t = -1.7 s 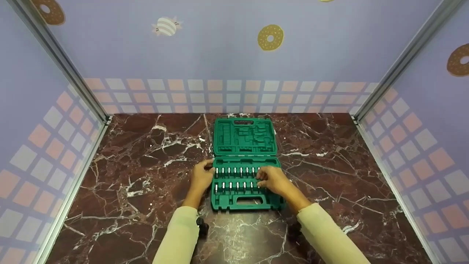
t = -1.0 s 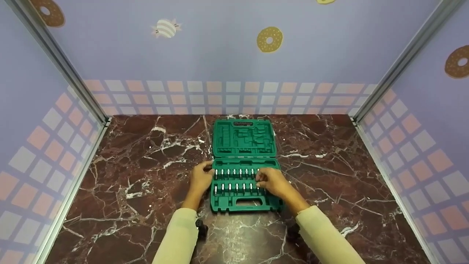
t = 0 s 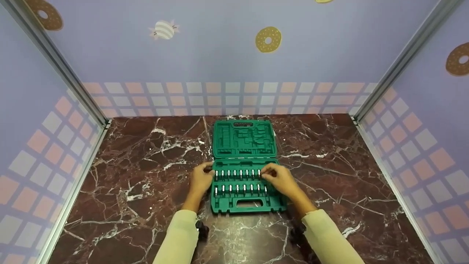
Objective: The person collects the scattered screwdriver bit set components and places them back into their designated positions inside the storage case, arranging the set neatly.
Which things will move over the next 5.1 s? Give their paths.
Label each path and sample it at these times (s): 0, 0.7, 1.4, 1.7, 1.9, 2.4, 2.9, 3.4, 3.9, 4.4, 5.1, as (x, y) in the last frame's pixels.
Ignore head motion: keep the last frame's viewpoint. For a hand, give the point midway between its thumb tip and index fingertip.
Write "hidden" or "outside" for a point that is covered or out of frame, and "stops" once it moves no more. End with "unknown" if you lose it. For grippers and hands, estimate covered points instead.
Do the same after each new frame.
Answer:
green plastic screwdriver bit case: (246, 166) (246, 166) (246, 167) (246, 166) (246, 166) (247, 163) (250, 159) (251, 159) (253, 161) (252, 167) (252, 171)
left hand: (212, 163) (210, 145) (212, 144) (212, 145) (212, 145) (212, 142) (214, 139) (213, 136) (214, 135) (212, 139) (219, 148)
right hand: (259, 171) (276, 145) (272, 144) (272, 145) (272, 145) (275, 143) (279, 139) (281, 136) (284, 137) (286, 138) (287, 149)

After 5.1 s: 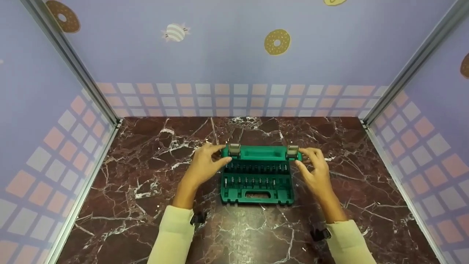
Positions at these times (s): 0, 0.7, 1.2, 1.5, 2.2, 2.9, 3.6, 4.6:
left hand: (227, 149) (225, 157) (226, 164) (223, 165) (226, 172) (229, 178) (226, 176) (233, 175)
right hand: (295, 151) (293, 157) (295, 164) (295, 167) (290, 174) (289, 177) (287, 179) (280, 178)

